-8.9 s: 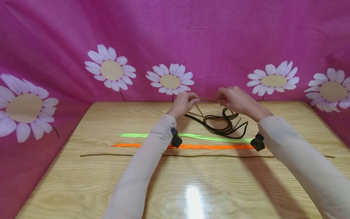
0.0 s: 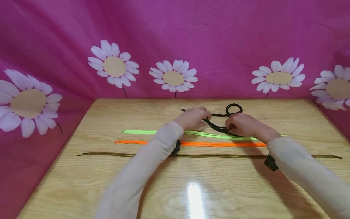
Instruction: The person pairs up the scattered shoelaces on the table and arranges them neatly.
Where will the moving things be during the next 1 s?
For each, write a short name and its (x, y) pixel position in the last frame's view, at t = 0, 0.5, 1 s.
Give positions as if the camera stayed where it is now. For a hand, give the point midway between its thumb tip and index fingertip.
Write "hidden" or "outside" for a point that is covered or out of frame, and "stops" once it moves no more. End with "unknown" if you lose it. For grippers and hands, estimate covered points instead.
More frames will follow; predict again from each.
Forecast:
left hand: (209, 122) (211, 127) (216, 120)
right hand: (229, 131) (230, 131) (232, 118)

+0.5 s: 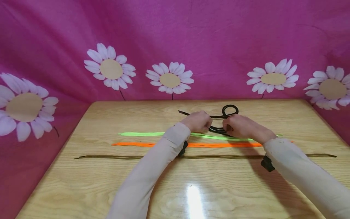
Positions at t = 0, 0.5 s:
left hand: (208, 127) (212, 121)
right hand: (227, 132) (228, 119)

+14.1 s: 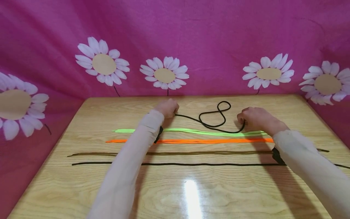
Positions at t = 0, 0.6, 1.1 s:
left hand: (175, 114) (178, 115) (170, 106)

